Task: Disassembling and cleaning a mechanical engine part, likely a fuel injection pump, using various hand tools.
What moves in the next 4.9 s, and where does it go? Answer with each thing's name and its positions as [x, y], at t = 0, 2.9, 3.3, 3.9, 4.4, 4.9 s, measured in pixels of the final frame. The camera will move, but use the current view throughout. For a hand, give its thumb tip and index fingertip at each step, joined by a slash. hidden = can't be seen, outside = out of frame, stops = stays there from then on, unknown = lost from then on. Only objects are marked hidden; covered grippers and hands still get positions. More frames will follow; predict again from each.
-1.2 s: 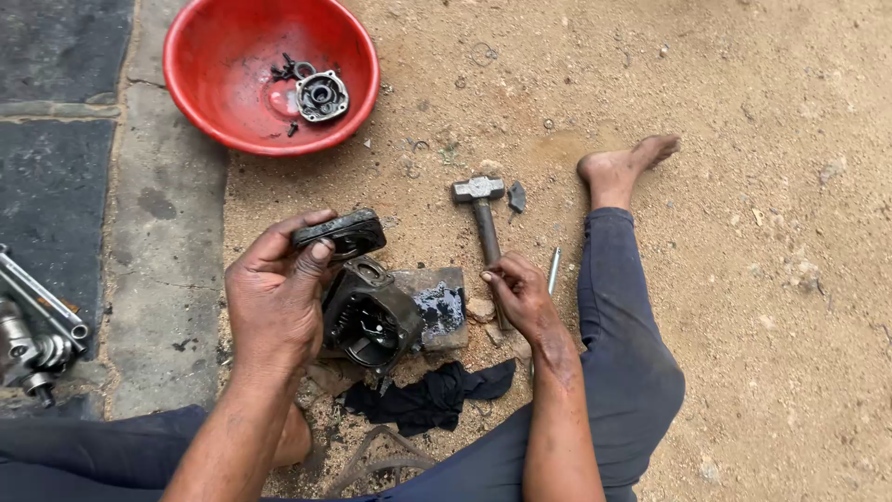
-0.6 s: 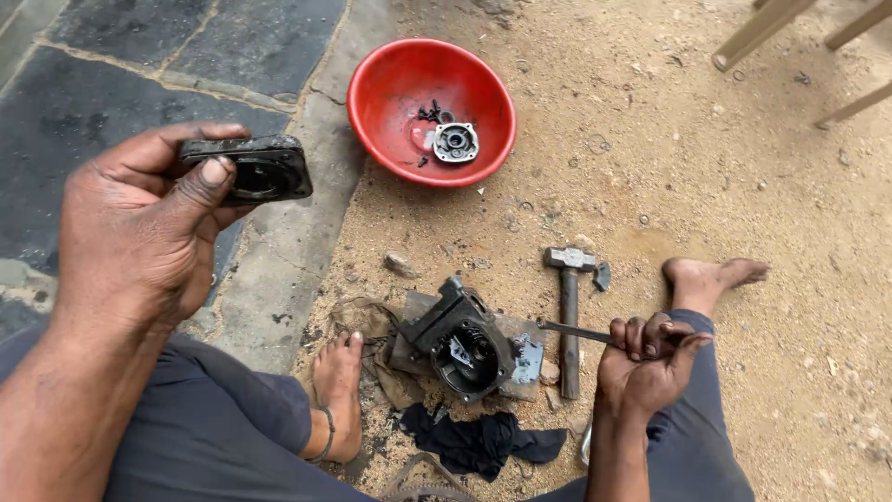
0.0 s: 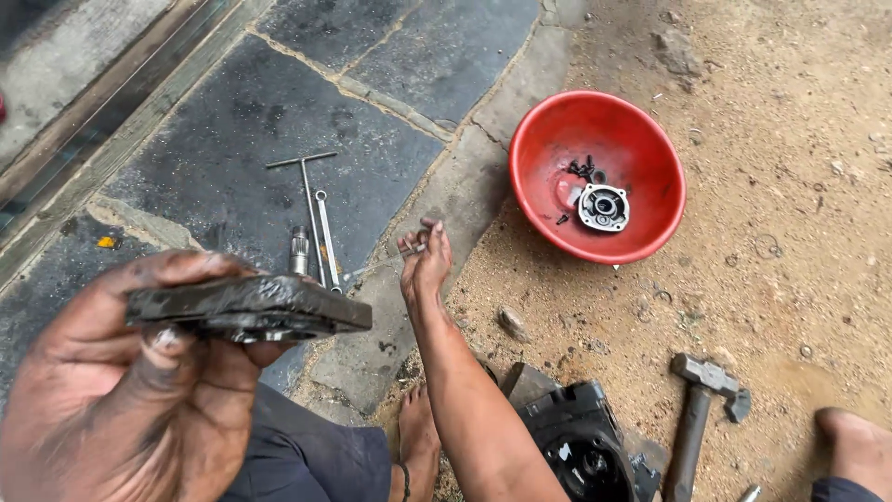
square metal cover plate: [251, 310] hidden hidden hidden hidden outside
yellow hacksaw blade piece: [323, 255] [373, 276] [452, 374] outside outside outside
small combination spanner: [379, 262] [393, 151] stops
black cloth: outside outside outside outside [579, 481] [579, 481]
right hand: [446, 224]/[426, 227] [390, 271]/[381, 264] [527, 387]/[519, 375] outside outside outside

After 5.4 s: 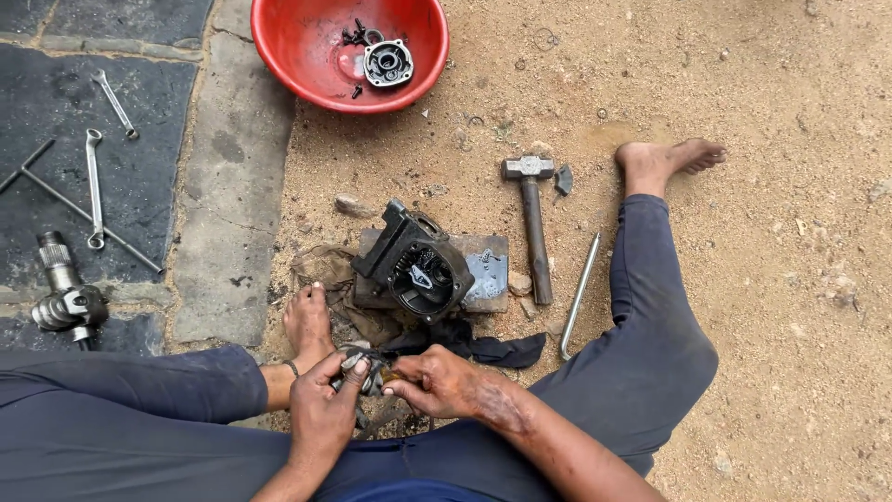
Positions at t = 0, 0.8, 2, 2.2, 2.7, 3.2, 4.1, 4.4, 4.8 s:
square metal cover plate: [351, 416] [357, 412] hidden hidden hidden [354, 415] [357, 423] [359, 449] [360, 443]
yellow hacksaw blade piece: [392, 375] [375, 382] [376, 360] [379, 365] [366, 371] [382, 362] [378, 379] [391, 400] [385, 384]
stained grey-white rag: [365, 374] [378, 356] [366, 359] [367, 369] [367, 376] [366, 361] [390, 339] [396, 350] [409, 333]
left hand: [363, 364]/[367, 359] [363, 365]/[360, 341] [366, 361]/[364, 353] [370, 373]/[371, 351] [353, 346]/[351, 349] [355, 347]/[361, 352] [371, 353]/[374, 353] [388, 372]/[390, 378] [390, 373]/[386, 342]
right hand: [390, 390]/[399, 384] [390, 383]/[392, 396] [379, 367]/[380, 376] [376, 372]/[391, 386] [371, 401]/[361, 384] [380, 367]/[380, 380] [416, 334]/[396, 325] [382, 368]/[381, 342] [397, 335]/[391, 326]

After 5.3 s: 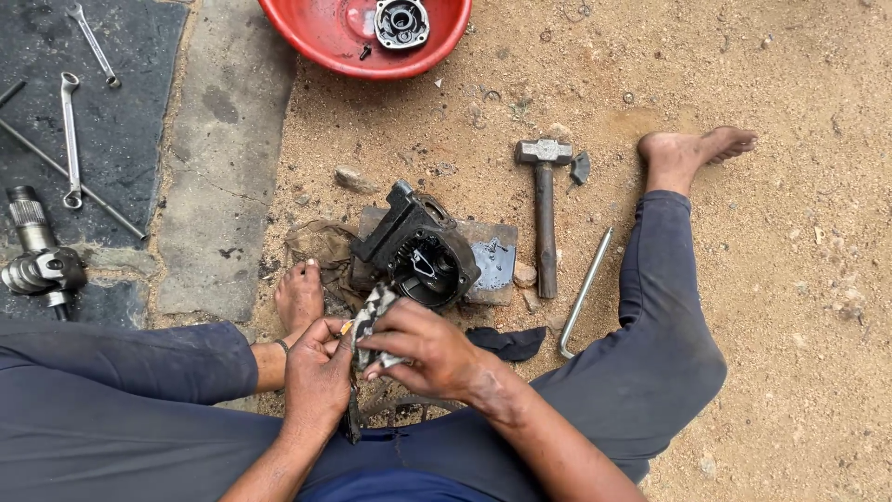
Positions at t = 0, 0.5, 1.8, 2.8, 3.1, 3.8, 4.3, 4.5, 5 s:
square metal cover plate: [353, 413] [349, 413] [352, 374] [390, 346] [393, 346] [413, 336] [465, 265] [457, 262] [449, 258]
yellow hacksaw blade piece: [346, 328] [366, 349] [413, 286] [462, 322] [454, 331] [462, 309] [518, 250] [507, 247] [498, 252]
thin square metal gasket: hidden hidden hidden hidden hidden [413, 336] [465, 265] [457, 262] [449, 258]
stained grey-white rag: [375, 328] [423, 347] [433, 367] stops
left hand: [354, 331]/[358, 329] [353, 331]/[354, 331] [286, 315]/[350, 323] [403, 357]/[394, 328] [404, 358]/[399, 330] [411, 353]/[401, 302] [455, 290]/[454, 227] [453, 294]/[448, 223] [447, 285]/[438, 220]
right hand: [389, 364]/[380, 333] [418, 366]/[410, 357] [433, 311]/[421, 278] [472, 326]/[476, 312] [471, 329]/[475, 315] [481, 305]/[466, 297] [521, 257]/[524, 235] [509, 255]/[507, 235] [506, 248]/[497, 241]

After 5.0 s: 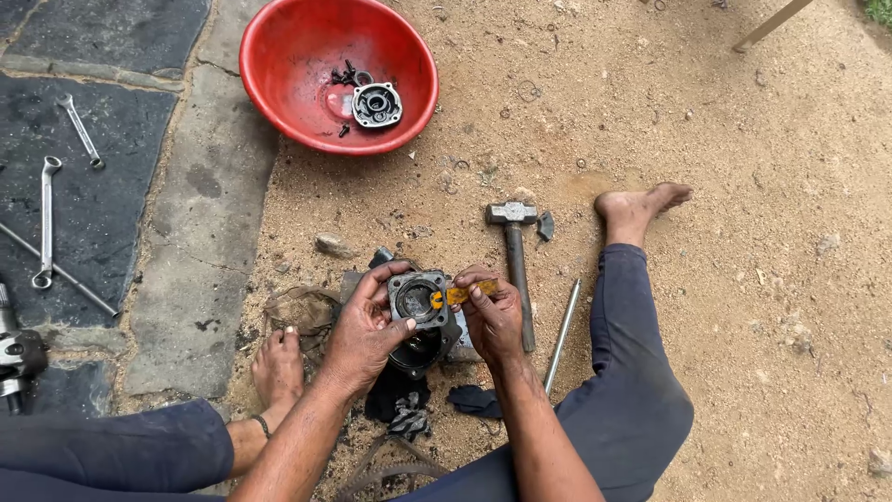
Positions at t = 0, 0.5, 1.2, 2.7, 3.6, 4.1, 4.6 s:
square metal cover plate: [418, 300] [410, 287] [400, 286] [384, 284] [385, 290] [385, 292] [394, 295]
yellow hacksaw blade piece: [464, 293] [456, 296] [442, 308] hidden [423, 125] [503, 253] [430, 280]
thin square metal gasket: [418, 300] [409, 287] [401, 290] [456, 310] [382, 169] [347, 102] [347, 102]
left hand: [418, 326]/[406, 265] [379, 304]/[385, 257] [367, 297]/[377, 261] [365, 296]/[355, 262] [374, 311]/[362, 272] [335, 293]/[363, 267] [353, 298]/[369, 270]
right hand: [471, 289]/[462, 283] [462, 293]/[454, 286] [437, 313]/[439, 300] [473, 299]/[465, 276] [428, 117]/[428, 94] [506, 244]/[526, 210] [448, 291]/[461, 266]

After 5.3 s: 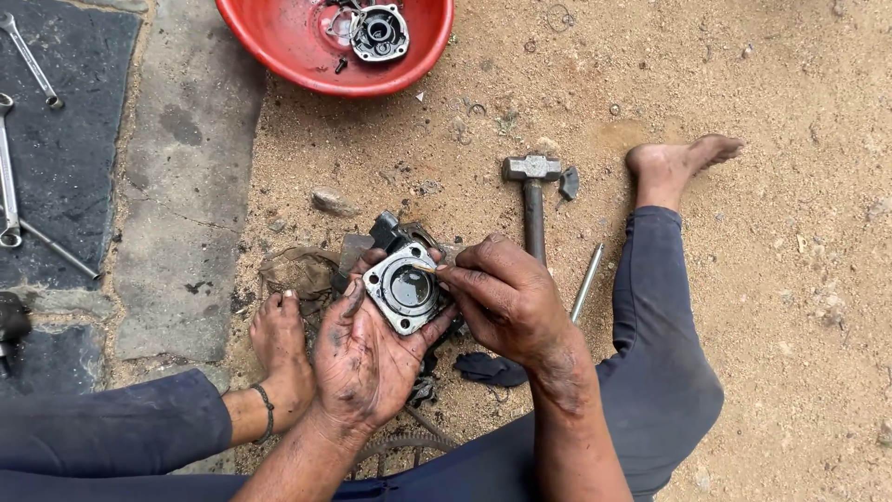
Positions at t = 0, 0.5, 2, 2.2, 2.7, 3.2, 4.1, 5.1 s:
square metal cover plate: [407, 287] [411, 292] [388, 293] [367, 285] [373, 282] [361, 284] [471, 334] hidden
yellow hacksaw blade piece: [429, 271] [494, 277] [479, 288] [632, 263] [540, 221] [565, 230] hidden outside
small sledge hammer: [534, 209] [534, 209] [534, 209] [534, 209] [534, 209] [534, 209] [513, 235] outside
left hand: [356, 282]/[387, 250] [355, 276]/[391, 253] [345, 276]/[374, 253] [329, 271]/[353, 243] [337, 267]/[359, 243] [324, 272]/[346, 246] [388, 374]/[385, 352] unknown
right hand: [454, 289]/[442, 270] [489, 288]/[502, 248] [496, 285]/[499, 269] [598, 236]/[608, 216] [545, 231]/[549, 221] [560, 228]/[559, 216] [602, 191]/[592, 175] outside

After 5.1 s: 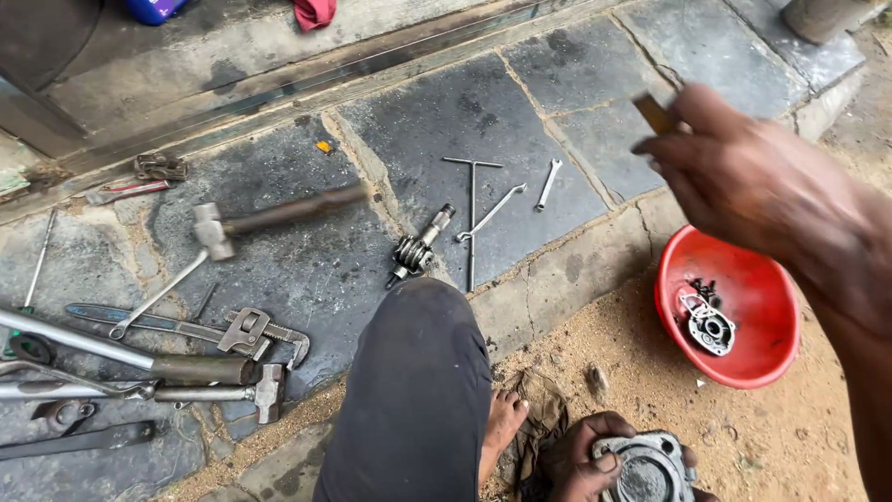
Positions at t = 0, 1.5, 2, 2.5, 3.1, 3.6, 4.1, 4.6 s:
yellow hacksaw blade piece: [655, 116] outside outside outside outside outside outside outside
right hand: [665, 186]/[656, 172] outside outside outside outside outside outside outside

